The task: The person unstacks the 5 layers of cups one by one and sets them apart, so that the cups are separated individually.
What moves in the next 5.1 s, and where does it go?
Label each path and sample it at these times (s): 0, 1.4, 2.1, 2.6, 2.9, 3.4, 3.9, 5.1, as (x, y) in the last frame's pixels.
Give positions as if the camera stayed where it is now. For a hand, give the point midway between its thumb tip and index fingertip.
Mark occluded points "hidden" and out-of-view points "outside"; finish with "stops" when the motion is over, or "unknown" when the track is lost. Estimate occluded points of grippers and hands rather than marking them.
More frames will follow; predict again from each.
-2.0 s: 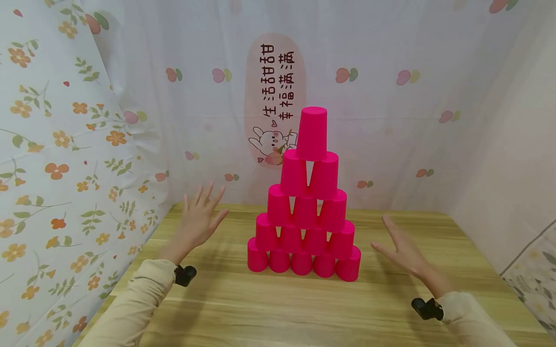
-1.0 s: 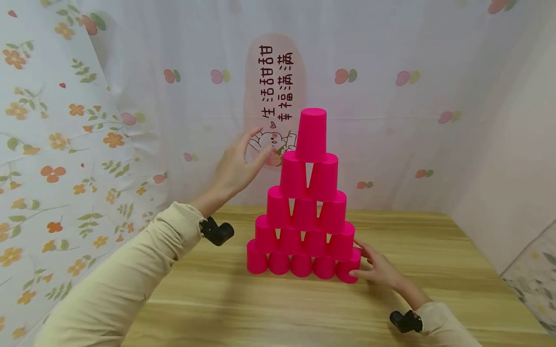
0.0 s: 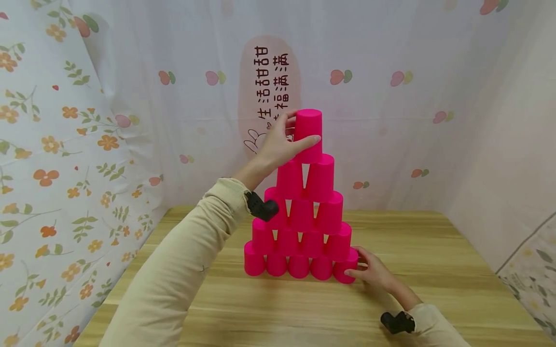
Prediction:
pink plastic cup: (308, 136) (218, 114) (177, 186) (188, 216) (191, 228) (193, 232) (193, 231) (190, 228)
left hand: (311, 123) (217, 103) (174, 178) (185, 213) (188, 226) (191, 231) (190, 231) (245, 163)

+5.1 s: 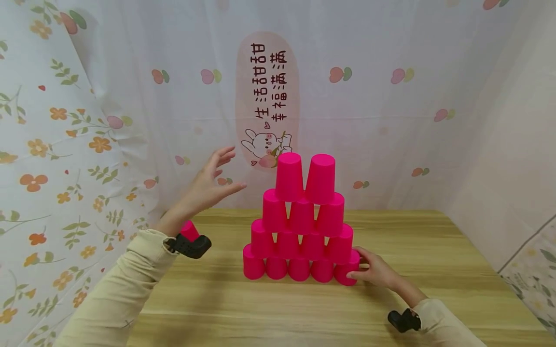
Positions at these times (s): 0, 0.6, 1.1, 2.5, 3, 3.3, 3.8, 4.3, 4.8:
pink plastic cup: (289, 176) (289, 176) (290, 176) (206, 218) (209, 230) stops
left hand: (242, 165) (289, 168) (289, 170) (207, 215) (211, 227) (209, 232) (207, 232) (205, 222) (223, 180)

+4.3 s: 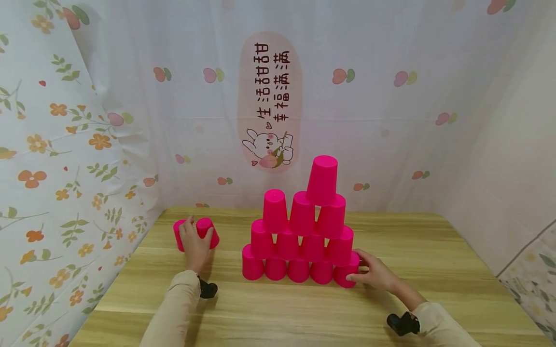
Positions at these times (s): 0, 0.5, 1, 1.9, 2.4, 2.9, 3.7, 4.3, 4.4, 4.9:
pink plastic cup: (322, 180) (322, 180) (322, 180) (322, 180) (313, 171) (252, 152) (225, 217) (228, 233) stops
left hand: (204, 222) (224, 180) (291, 166) (325, 176) (314, 165) (252, 149) (224, 216) (229, 232) (228, 233) (226, 236)

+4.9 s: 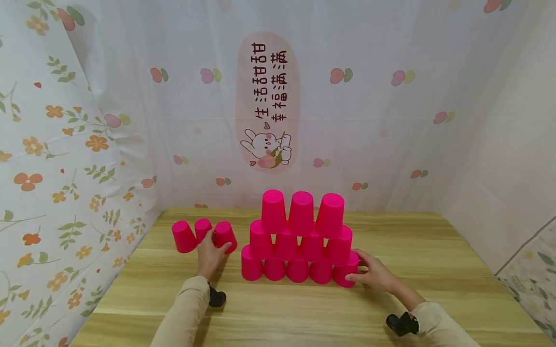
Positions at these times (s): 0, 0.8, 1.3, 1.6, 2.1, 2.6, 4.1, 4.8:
pink plastic cup: (274, 211) (274, 211) (274, 211) (274, 211) (274, 211) (276, 212) (177, 227) (175, 259)
left hand: (225, 237) (225, 235) (222, 234) (218, 222) (248, 192) (276, 211) (178, 226) (172, 259)

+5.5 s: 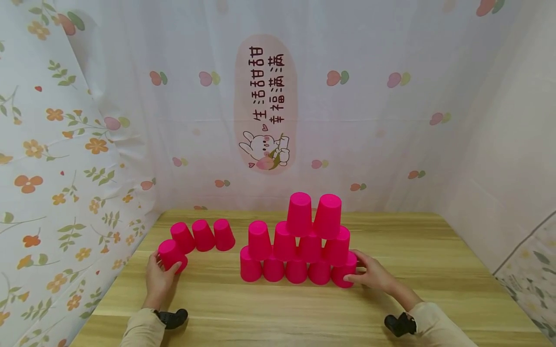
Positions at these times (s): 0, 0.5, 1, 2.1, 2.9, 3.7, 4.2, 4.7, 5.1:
pink plastic cup: (299, 214) (299, 214) (299, 214) (300, 213) (272, 194) (189, 216) (194, 245) (199, 252) (197, 252)
left hand: (169, 259) (168, 254) (199, 205) (303, 206) (273, 188) (189, 210) (195, 239) (200, 247) (196, 248)

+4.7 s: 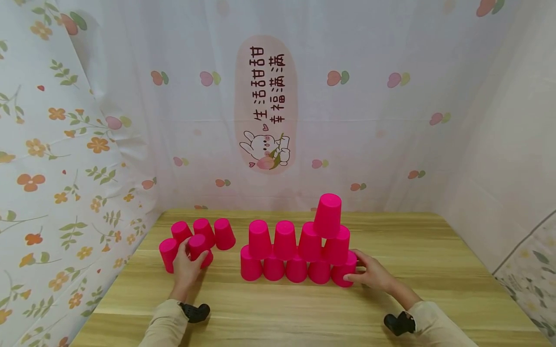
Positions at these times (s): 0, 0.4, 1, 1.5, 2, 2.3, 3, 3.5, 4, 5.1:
pink plastic cup: (328, 216) (328, 216) (328, 216) (328, 216) (328, 216) (328, 216) (328, 215) (301, 193) (237, 191) (219, 246)
left hand: (200, 246) (197, 247) (200, 226) (255, 196) (318, 195) (332, 199) (333, 209) (306, 188) (239, 186) (219, 243)

